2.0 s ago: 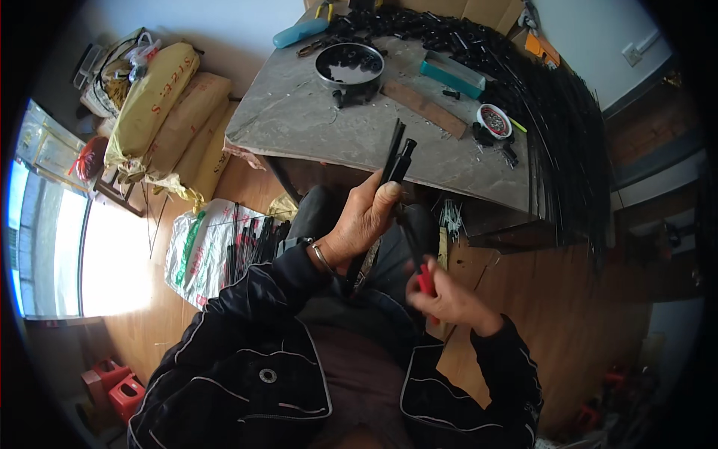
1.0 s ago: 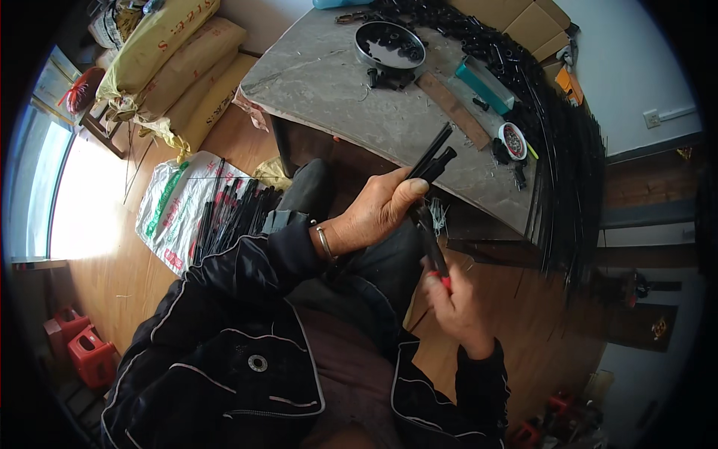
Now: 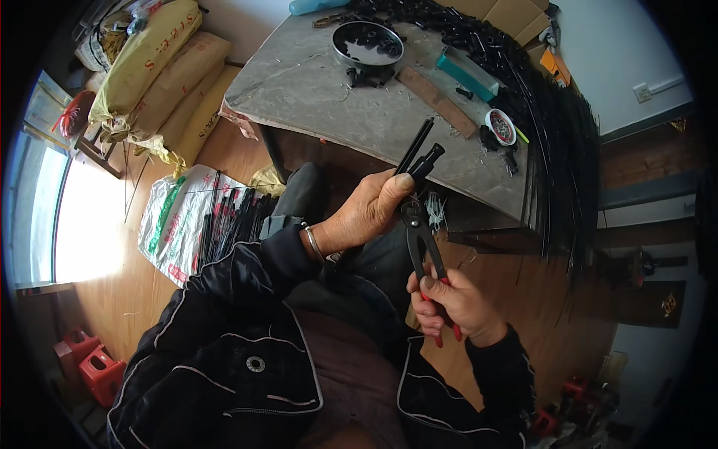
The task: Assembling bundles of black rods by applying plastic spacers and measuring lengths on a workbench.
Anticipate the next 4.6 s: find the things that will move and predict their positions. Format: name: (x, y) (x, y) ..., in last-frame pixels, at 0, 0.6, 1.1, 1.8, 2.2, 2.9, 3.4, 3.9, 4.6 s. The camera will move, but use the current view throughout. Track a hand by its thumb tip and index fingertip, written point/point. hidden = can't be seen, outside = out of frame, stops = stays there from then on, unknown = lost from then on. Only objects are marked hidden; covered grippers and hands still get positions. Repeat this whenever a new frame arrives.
bundle of black rods: (406, 171) (404, 166) (394, 168) (394, 164) (399, 168) (407, 189) (411, 185) (405, 183) (404, 178)
red-handled pincers: (431, 272) (457, 248) (457, 237) (400, 237) (423, 253) (424, 279) (432, 280) (432, 279) (445, 262)
left hand: (408, 174)/(410, 202) (412, 167)/(413, 193) (418, 173)/(410, 185) (414, 167)/(405, 186) (420, 173)/(415, 188) (422, 175)/(419, 205) (427, 189)/(421, 209) (426, 190)/(419, 205) (422, 179)/(419, 205)
right hand: (426, 276)/(413, 289) (459, 257)/(470, 243) (456, 254)/(468, 234) (381, 245)/(414, 239) (409, 263)/(432, 248) (418, 311)/(410, 295) (428, 315)/(423, 301) (435, 309)/(425, 293) (433, 279)/(436, 263)

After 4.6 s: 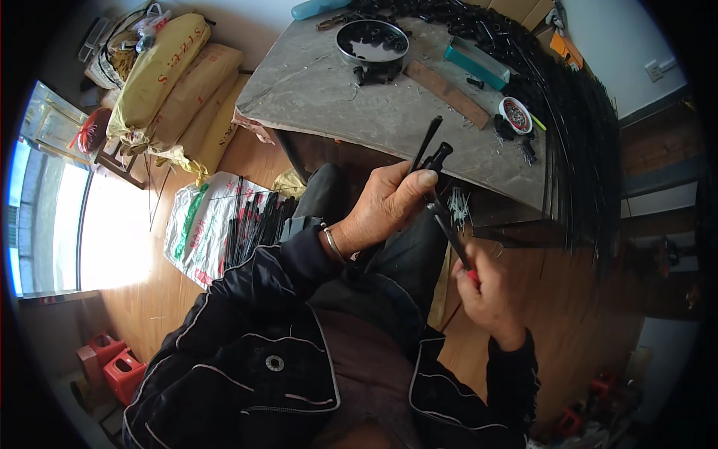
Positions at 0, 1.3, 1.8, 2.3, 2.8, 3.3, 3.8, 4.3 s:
bundle of black rods: (414, 172) (425, 154) (391, 165) (388, 166) (389, 153) (396, 161) (382, 157) (383, 152)
red-handled pincers: (462, 256) (427, 274) (521, 111) (534, 114) (448, 176) (448, 174) (436, 182) (434, 183)
left hand: (431, 172)/(432, 199) (432, 152)/(434, 188) (405, 125)/(412, 157) (403, 127)/(412, 160) (396, 147)/(415, 160) (406, 164)/(415, 180) (389, 143)/(410, 160) (386, 142)/(410, 154)
right hand: (451, 274)/(454, 257) (424, 272)/(414, 287) (517, 116)/(523, 115) (520, 110)/(523, 116) (427, 168)/(418, 174) (431, 158)/(426, 165) (411, 171)/(402, 174) (409, 169)/(402, 172)

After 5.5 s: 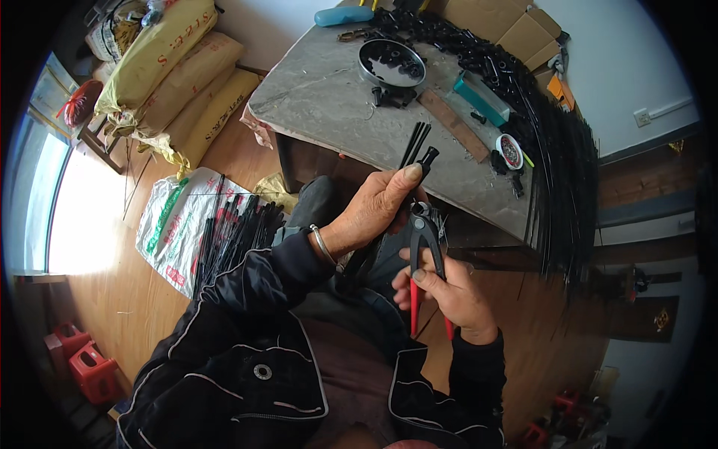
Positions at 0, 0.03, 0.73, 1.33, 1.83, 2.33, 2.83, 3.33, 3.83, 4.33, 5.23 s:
bundle of black rods: (401, 191) (402, 191) (415, 195) (416, 195) (408, 190) (444, 208) (418, 68) (399, 92) (300, 71) (335, 160) (306, 192)
red-handled pincers: (427, 269) (429, 270) (442, 278) (456, 273) (449, 240) (469, 175) stops
left hand: (414, 164)/(420, 204) (415, 165)/(421, 205) (428, 181)/(427, 217) (430, 177)/(429, 216) (427, 165)/(425, 189) (486, 159)/(462, 193) outside outside outside outside (202, 29)/(225, 60)
right hand: (419, 268)/(407, 254) (421, 268)/(408, 256) (426, 277)/(417, 281) (441, 271)/(436, 283) (432, 236)/(439, 241) (447, 163)/(466, 162) (321, 294)/(316, 280) (346, 292)/(349, 276) (358, 283)/(363, 272) (327, 290)/(337, 261) (388, 282)/(375, 253)

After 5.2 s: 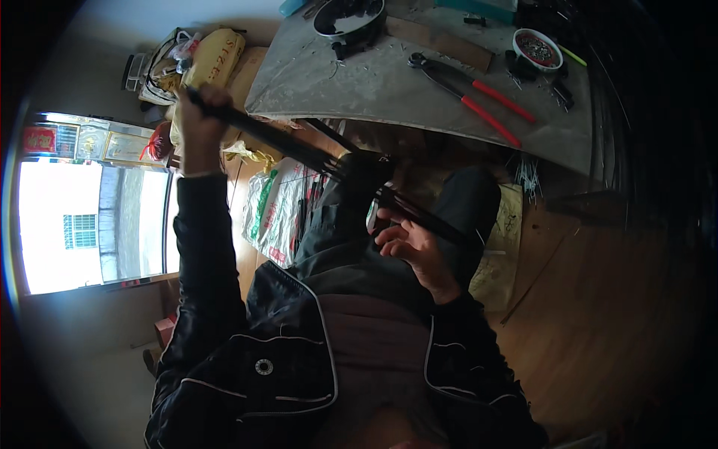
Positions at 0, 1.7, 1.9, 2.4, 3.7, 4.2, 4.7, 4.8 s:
bundle of black rods: (320, 161) (328, 229) (331, 230) (333, 217) (354, 206) (373, 179) (382, 167) (375, 173)
left hand: (175, 85)/(197, 96) (327, 229)/(332, 222) (336, 211)/(340, 208) (336, 186)/(348, 185) (328, 121)/(350, 134) (369, 15)/(365, 7) (380, 55)/(389, 59) (370, 85)/(390, 104)
right hand: (389, 241)/(385, 209) (345, 221)/(355, 211) (348, 209)/(360, 207) (354, 196)/(365, 176) (359, 182)/(364, 175) (372, 170)/(376, 165) (383, 151)/(387, 149) (380, 155)/(383, 153)

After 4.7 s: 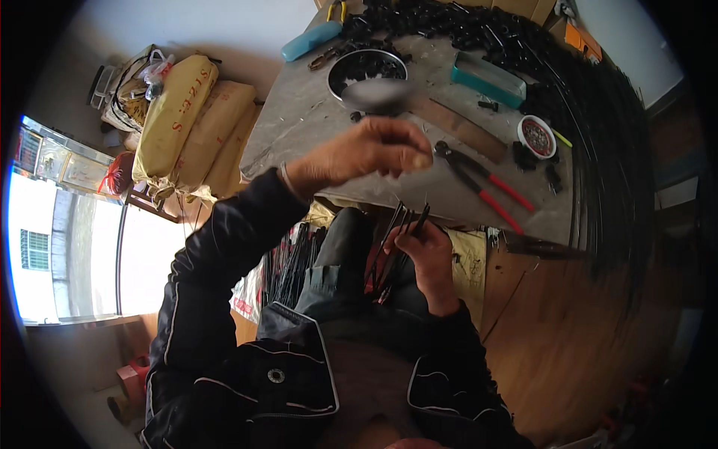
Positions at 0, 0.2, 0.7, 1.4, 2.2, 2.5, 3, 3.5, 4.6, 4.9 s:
bundle of black rods: (395, 253) (391, 260) (384, 279) (373, 279) (371, 277) (371, 274) (371, 276) (367, 284) (373, 279) (372, 279)
small black plastic cap: hidden (407, 207) (404, 228) (391, 230) (389, 224) (391, 217) (394, 219) (395, 240) (389, 230) (388, 232)
left hand: (425, 157)/(424, 155) (414, 189)/(423, 204) (397, 213)/(412, 220) (382, 214)/(399, 221) (382, 207)/(393, 210) (387, 198)/(395, 205) (390, 198)/(393, 212) (394, 220)/(400, 222) (385, 214)/(400, 223) (386, 221)/(396, 224)
right hand: (396, 238)/(399, 234) (397, 243)/(398, 240) (391, 259)/(392, 256) (385, 256)/(381, 251) (382, 256)/(381, 253) (387, 252)/(384, 249) (390, 250)/(386, 247) unknown

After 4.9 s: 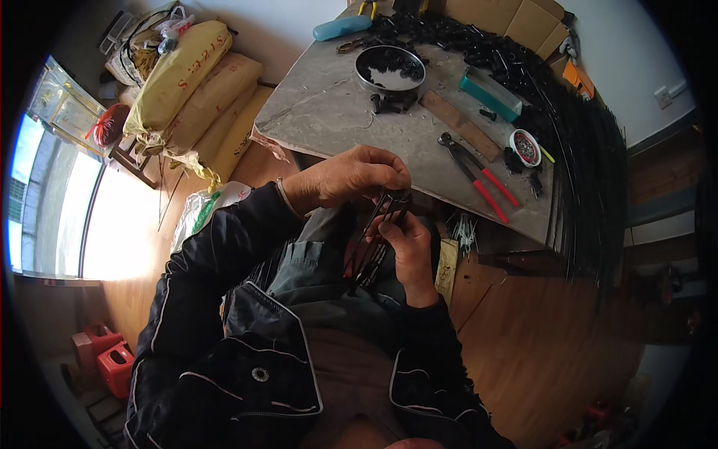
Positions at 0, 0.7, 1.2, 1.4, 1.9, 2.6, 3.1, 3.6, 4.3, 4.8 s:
bundle of black rods: (374, 240) (379, 237) (380, 237) (378, 241) (379, 255) (369, 247) (372, 255) (358, 238) stops
small black plastic cap: (399, 193) (400, 188) (400, 197) (398, 199) (396, 218) (384, 189) (383, 204) (368, 179) hidden hidden
left hand: (400, 182)/(407, 188) (398, 179)/(402, 186) (395, 202)/(406, 189) (394, 206)/(404, 192) (395, 219)/(415, 209) (388, 201)/(390, 186) (397, 225)/(397, 209) (370, 177)/(379, 199) (352, 174)/(369, 210) (361, 167)/(383, 203)
right hand: (383, 222)/(380, 221) (382, 218)/(383, 219) (397, 216)/(392, 215) (390, 219)/(388, 222) (384, 232)/(384, 229) (373, 214)/(384, 217) (380, 225)/(383, 238) (390, 220)/(411, 205) (413, 195)/(412, 193) (487, 177)/(494, 183)

